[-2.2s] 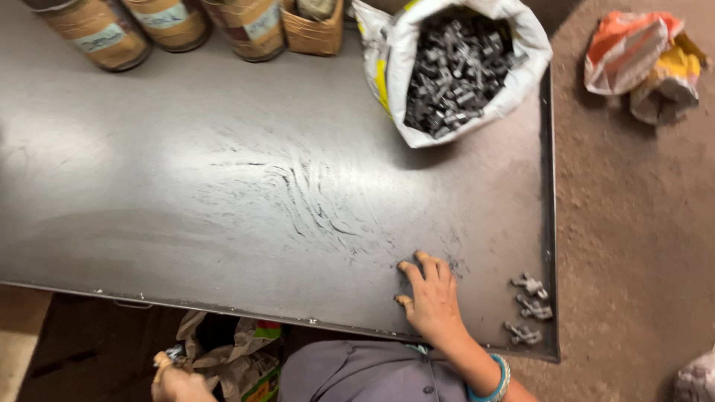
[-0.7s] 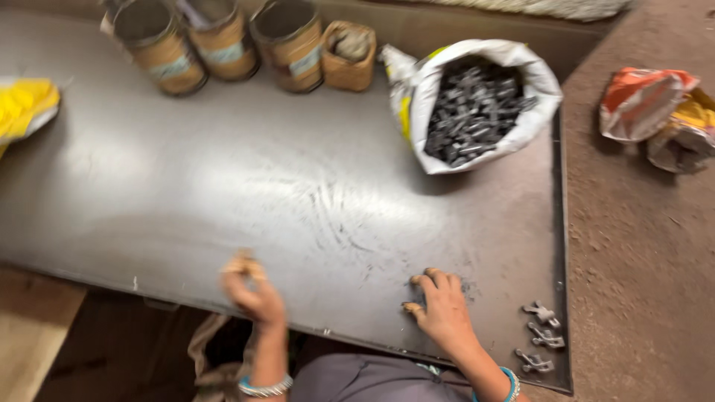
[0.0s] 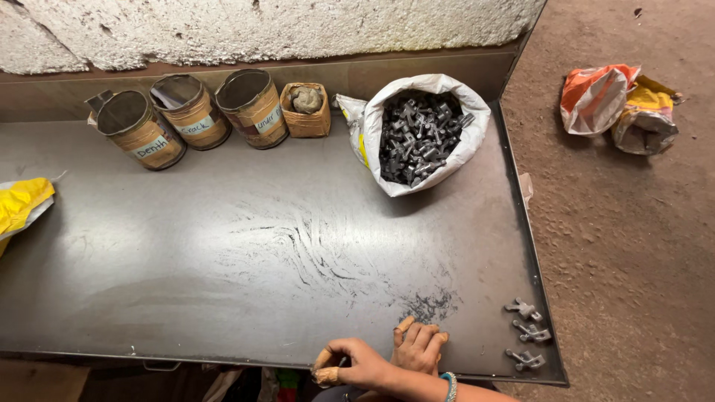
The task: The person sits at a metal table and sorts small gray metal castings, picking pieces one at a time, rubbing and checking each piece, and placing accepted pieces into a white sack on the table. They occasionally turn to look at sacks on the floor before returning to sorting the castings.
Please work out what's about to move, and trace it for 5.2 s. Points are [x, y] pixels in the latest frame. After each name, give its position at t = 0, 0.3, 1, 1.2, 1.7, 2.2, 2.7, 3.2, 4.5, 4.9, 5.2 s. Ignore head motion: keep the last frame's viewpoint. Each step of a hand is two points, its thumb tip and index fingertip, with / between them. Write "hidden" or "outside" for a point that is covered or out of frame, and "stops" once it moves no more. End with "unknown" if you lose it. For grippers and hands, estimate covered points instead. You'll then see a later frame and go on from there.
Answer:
small gray metal casting: hidden hidden hidden hidden [432, 178] [435, 182] [425, 274] [419, 310] [424, 321] [425, 324] [436, 332]
left hand: [445, 346]/[452, 326] [444, 348]/[450, 324] [447, 364]/[448, 347] [452, 358]/[452, 350] [460, 363]/[461, 351] [461, 361]/[463, 350] [421, 310]/[423, 300] [407, 317]/[407, 306] [411, 327]/[417, 324] [414, 326]/[422, 339] [420, 334]/[423, 336]
right hand: [310, 374]/[308, 370] [320, 384]/[320, 375] [376, 282]/[373, 277] [435, 201]/[436, 190] [433, 180]/[432, 169] [442, 175]/[441, 169] [448, 271]/[445, 263] [443, 320]/[445, 307] [444, 328]/[437, 314] [447, 328]/[440, 316] [457, 331]/[454, 326]

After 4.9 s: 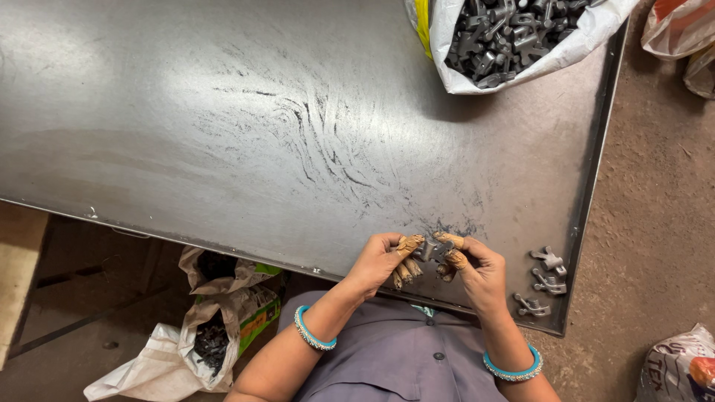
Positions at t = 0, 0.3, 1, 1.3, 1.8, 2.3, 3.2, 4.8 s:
small gray metal casting: [430, 248] [439, 257] [487, 289] [510, 305] stops
left hand: [414, 242]/[418, 255] [418, 252]/[420, 254] [432, 272]/[430, 262] [445, 290]/[452, 277] [460, 290]/[456, 264] [463, 293]/[451, 270] [465, 284]/[456, 265] unknown
right hand: [449, 253]/[444, 239] [458, 257]/[455, 251] [464, 242]/[480, 228] [326, 282]/[332, 268] [313, 270]/[317, 273] [315, 271]/[319, 274] [319, 267]/[324, 270] unknown

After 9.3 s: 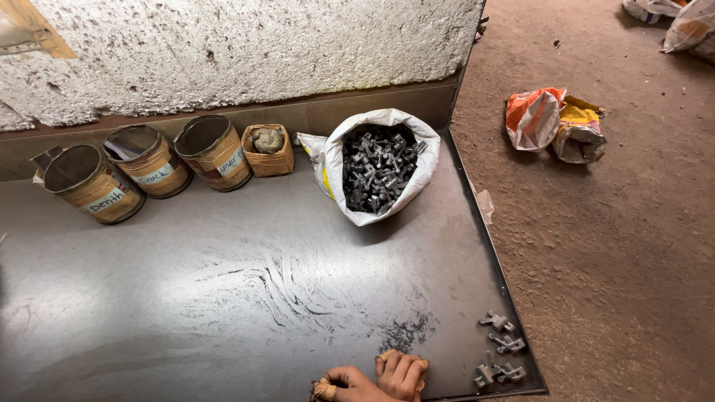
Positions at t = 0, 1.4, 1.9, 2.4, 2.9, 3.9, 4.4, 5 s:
right hand: [305, 379]/[303, 363] [299, 389]/[295, 372] [297, 392]/[294, 376] [295, 386]/[298, 383] [296, 384]/[297, 394] [299, 384]/[304, 395] [299, 384]/[304, 396] [297, 391]/[296, 377]

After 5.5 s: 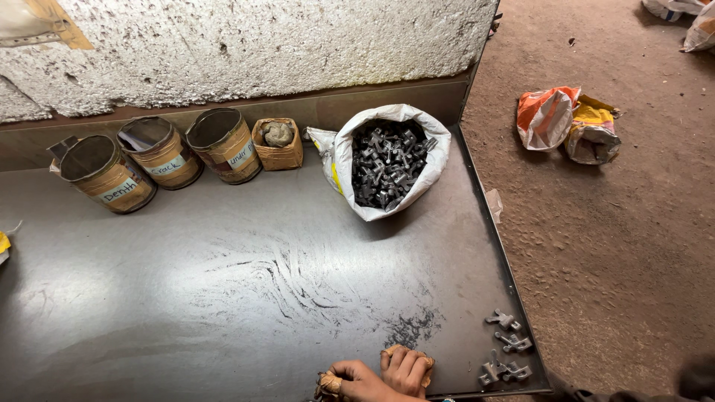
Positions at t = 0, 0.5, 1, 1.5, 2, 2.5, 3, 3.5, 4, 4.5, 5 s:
left hand: [429, 369]/[431, 353] [429, 368]/[431, 355] [438, 358]/[431, 351] [438, 357]/[430, 356] [438, 360]/[430, 360] [442, 366]/[434, 361] [443, 360]/[430, 356] [442, 362]/[432, 361] [439, 358]/[431, 361] stops
right hand: [304, 372]/[307, 372] [308, 379]/[306, 369] [309, 379]/[306, 371] [311, 375]/[310, 385] stops

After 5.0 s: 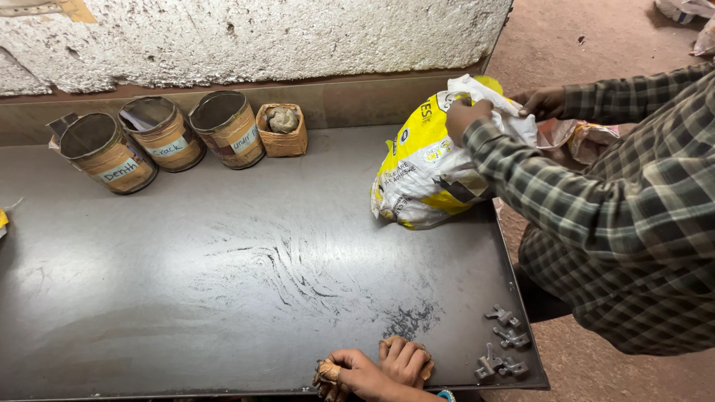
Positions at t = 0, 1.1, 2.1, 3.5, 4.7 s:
right hand: [312, 364]/[310, 373] [311, 364]/[309, 373] [314, 369]/[312, 353] stops

